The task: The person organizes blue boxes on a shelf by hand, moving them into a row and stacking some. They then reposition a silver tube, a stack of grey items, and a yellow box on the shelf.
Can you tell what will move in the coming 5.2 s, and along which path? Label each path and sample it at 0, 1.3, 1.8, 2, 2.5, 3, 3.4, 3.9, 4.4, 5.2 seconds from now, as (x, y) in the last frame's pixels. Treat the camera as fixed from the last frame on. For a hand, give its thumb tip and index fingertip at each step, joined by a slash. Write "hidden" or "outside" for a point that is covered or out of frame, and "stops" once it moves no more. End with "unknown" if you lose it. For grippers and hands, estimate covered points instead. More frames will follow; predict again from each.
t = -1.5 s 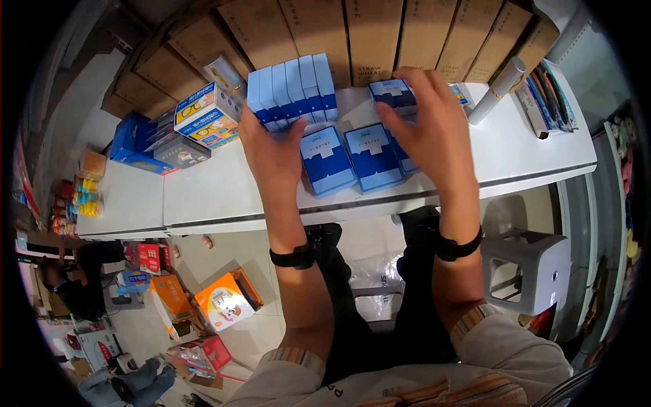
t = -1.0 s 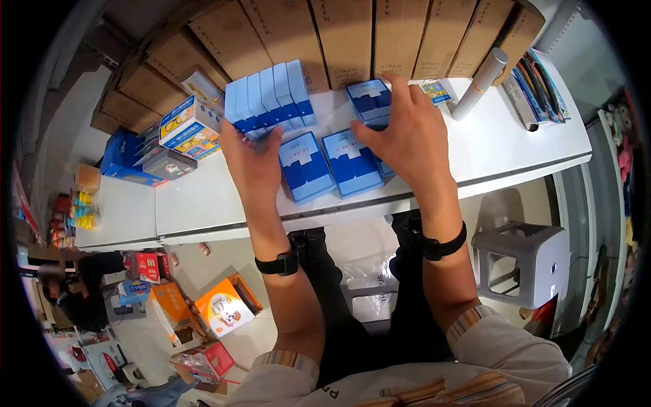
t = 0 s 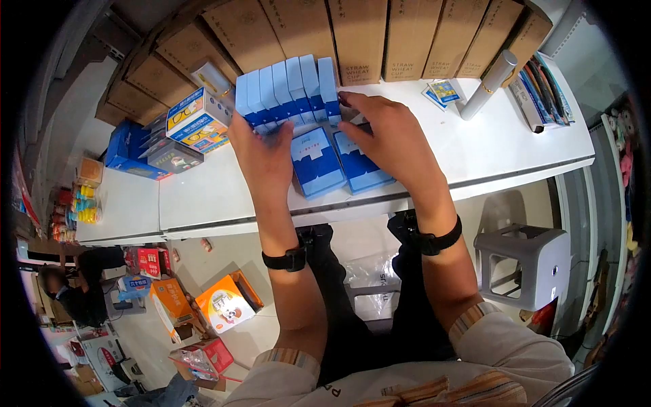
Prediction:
blue card box: (395, 150) (395, 150) (395, 150) (396, 147) (399, 140) (397, 135) (407, 103) (401, 88) (404, 87) (344, 84)
left hand: (288, 124)/(247, 100) (288, 123)/(249, 100) (290, 121)/(247, 98) (284, 122)/(243, 100) (278, 124)/(249, 102) (273, 122)/(246, 103) (273, 122)/(248, 104) (276, 120)/(250, 103) stops
right hand: (348, 125)/(346, 99) (341, 132)/(324, 112) (342, 131)/(326, 112) (350, 119)/(338, 104) (414, 177)/(400, 113) (394, 168)/(396, 103) (398, 97)/(411, 86) (398, 93)/(417, 67) (374, 97)/(416, 67) (353, 110)/(357, 96)

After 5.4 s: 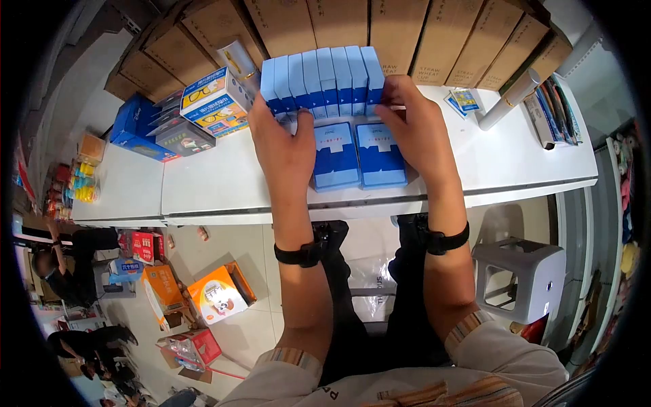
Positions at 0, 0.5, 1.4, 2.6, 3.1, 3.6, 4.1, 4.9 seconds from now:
blue card box: (380, 156) (380, 156) (398, 142) (417, 98) (411, 89) (389, 80) stops
blue card box: (336, 157) (336, 157) (336, 162) (314, 124) (314, 123) (315, 124) (335, 123) (404, 129)
left hand: (301, 112)/(269, 87) (301, 111)/(271, 88) (350, 186)/(343, 135) (326, 138)/(310, 128) (326, 138)/(308, 129) (325, 142)/(308, 132) (327, 148)/(319, 134) (339, 146)/(333, 119)
right hand: (380, 108)/(386, 92) (380, 106)/(385, 97) (398, 161)/(407, 132) (426, 108)/(427, 77) (391, 102)/(417, 78) (394, 105)/(398, 85) (396, 104)/(402, 100) (408, 142)/(420, 126)

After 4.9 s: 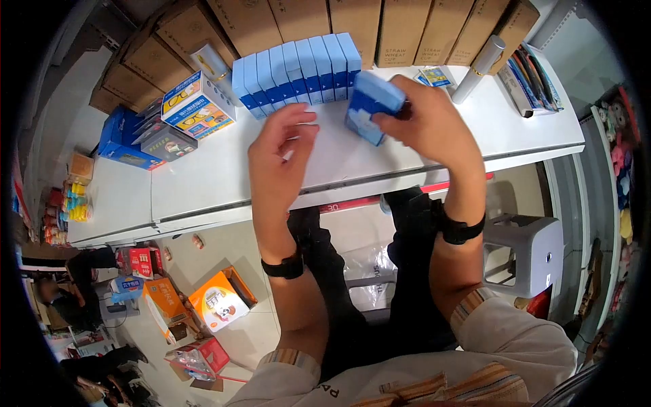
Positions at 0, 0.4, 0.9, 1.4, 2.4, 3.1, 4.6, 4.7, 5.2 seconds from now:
blue card box: (372, 108) (376, 67) (365, 64) stops
silver tube: (479, 69) (479, 69) (479, 69) (480, 70) (380, 39) stops
left hand: (312, 131)/(304, 107) (258, 122)/(237, 110) (261, 122)/(239, 101) (260, 121)/(240, 101) (263, 121)/(238, 101) stops
right hand: (378, 120)/(389, 104) (374, 87)/(385, 76) (366, 88)/(369, 71) (465, 83)/(480, 64) (375, 76)/(382, 70) (376, 68)/(383, 56) (385, 66)/(391, 59) (381, 66)/(390, 58) (374, 69)/(390, 63)

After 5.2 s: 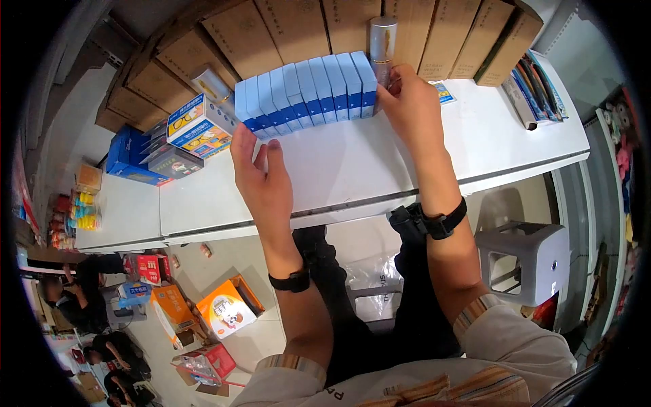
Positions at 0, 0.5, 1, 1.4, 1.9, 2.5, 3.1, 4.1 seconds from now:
blue card box: (243, 109) (243, 109) (243, 109) (244, 109) (246, 138) (255, 154) (262, 162) (316, 140)
blue card box: (255, 106) (255, 106) (255, 106) (256, 107) (258, 134) (269, 150) (276, 157) (332, 139)
blue card box: (269, 103) (269, 103) (269, 103) (268, 103) (272, 130) (284, 147) (292, 154) (350, 136)
blue card box: (282, 100) (282, 100) (282, 100) (282, 100) (286, 126) (299, 143) (310, 150) (367, 134)
blue card box: (296, 97) (296, 97) (296, 97) (296, 96) (300, 121) (314, 139) (327, 145) (383, 132)
blue card box: (309, 94) (309, 94) (309, 94) (310, 93) (315, 118) (329, 137) (344, 143) (403, 132)
blue card box: (323, 91) (323, 91) (323, 91) (324, 90) (331, 114) (346, 133) (361, 139) (417, 131)
blue card box: (338, 89) (338, 89) (338, 89) (338, 88) (346, 110) (362, 130) (379, 135) (431, 129)
blue card box: (352, 86) (352, 86) (352, 86) (352, 86) (363, 108) (378, 128) (396, 131) (443, 127)
blue card box: (366, 84) (366, 84) (366, 84) (366, 84) (377, 104) (393, 124) (410, 126) (452, 118)
left hand: (271, 142)/(242, 123) (271, 142)/(242, 124) (270, 138)/(247, 117) (276, 134)/(256, 111) (229, 154)/(236, 134) (210, 151)/(230, 130) (238, 140)/(270, 118) (358, 155)/(310, 101)
right hand: (376, 88)/(391, 81) (376, 89)/(391, 83) (385, 105)/(379, 94) (392, 110)/(370, 87) (392, 105)/(378, 98) (415, 79)/(372, 86) (414, 79)/(389, 85) (449, 90)/(423, 90)

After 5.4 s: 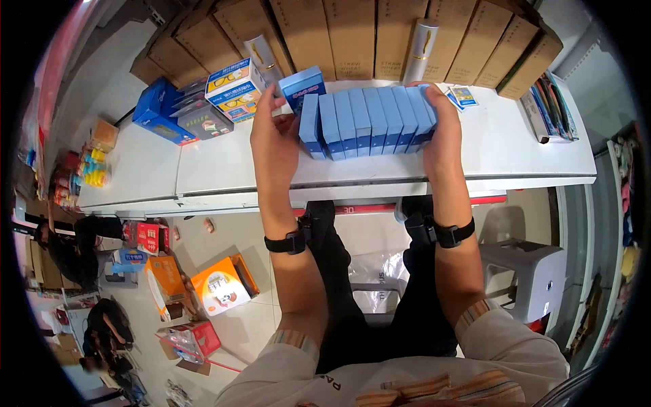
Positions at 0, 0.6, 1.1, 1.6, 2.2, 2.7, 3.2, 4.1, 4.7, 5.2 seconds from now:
blue card box: (302, 88) (309, 84) (307, 72) (305, 71) (299, 72) stops
blue card box: (311, 126) (311, 126) (311, 126) (314, 125) (314, 125) (308, 122) (303, 107) (331, 79) (336, 73) (337, 69)
left hand: (296, 116)/(277, 93) (308, 134)/(311, 108) (327, 119)/(319, 86) (328, 121)/(321, 95) (334, 124)/(315, 87) (330, 155)/(306, 100) (300, 134)/(292, 106) (320, 114)/(308, 83) (320, 101)/(313, 74) (327, 101)/(319, 74)
right hand: (431, 88)/(407, 88) (431, 89)/(406, 89) (431, 89)/(406, 89) (431, 90)/(407, 90) (437, 85)/(408, 88) (445, 80)/(413, 80) stops

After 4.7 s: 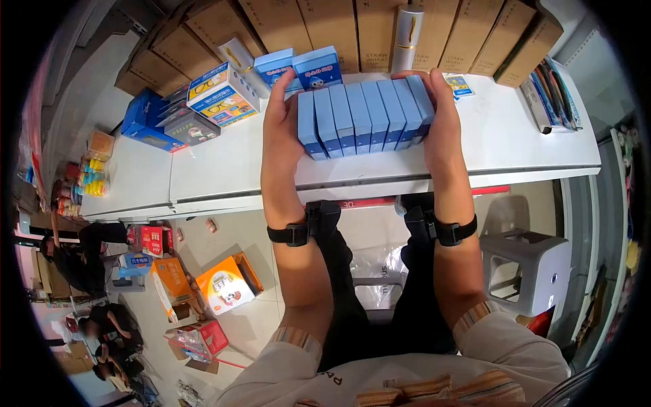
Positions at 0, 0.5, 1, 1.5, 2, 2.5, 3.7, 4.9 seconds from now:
blue card box: (317, 69) (317, 65) (319, 62) (320, 62) (333, 66) (332, 72) (317, 74) (317, 74)
blue card box: (308, 125) (308, 125) (308, 125) (308, 125) (308, 125) (308, 125) (298, 114) (262, 115)
blue card box: (327, 122) (327, 122) (327, 122) (327, 122) (327, 122) (327, 122) (313, 113) (276, 112)
blue card box: (343, 120) (343, 120) (343, 120) (343, 120) (343, 120) (343, 120) (327, 111) (291, 107)
blue card box: (360, 118) (360, 118) (360, 118) (360, 118) (360, 118) (360, 118) (345, 112) (306, 104)
blue card box: (377, 116) (377, 116) (377, 116) (377, 116) (377, 116) (377, 116) (363, 114) (323, 107)
blue card box: (394, 114) (394, 114) (394, 114) (394, 114) (394, 114) (394, 114) (380, 114) (339, 105)
blue card box: (409, 112) (409, 112) (409, 112) (409, 112) (409, 112) (409, 112) (396, 113) (352, 96)
blue card box: (423, 105) (423, 105) (423, 105) (423, 105) (423, 105) (423, 105) (411, 108) (367, 90)
left hand: (302, 100)/(294, 72) (309, 100)/(299, 72) (323, 110)/(319, 74) (295, 87)/(316, 77) (317, 66)/(337, 55) (325, 66)/(348, 47) (346, 139)/(299, 68) (318, 133)/(266, 76)
right hand: (435, 68)/(394, 76) (434, 68)/(394, 78) (434, 67)/(393, 80) (433, 72)/(396, 82) (425, 74)/(398, 78) (424, 74)/(398, 75) (398, 143)/(401, 81) (361, 121)/(365, 79)

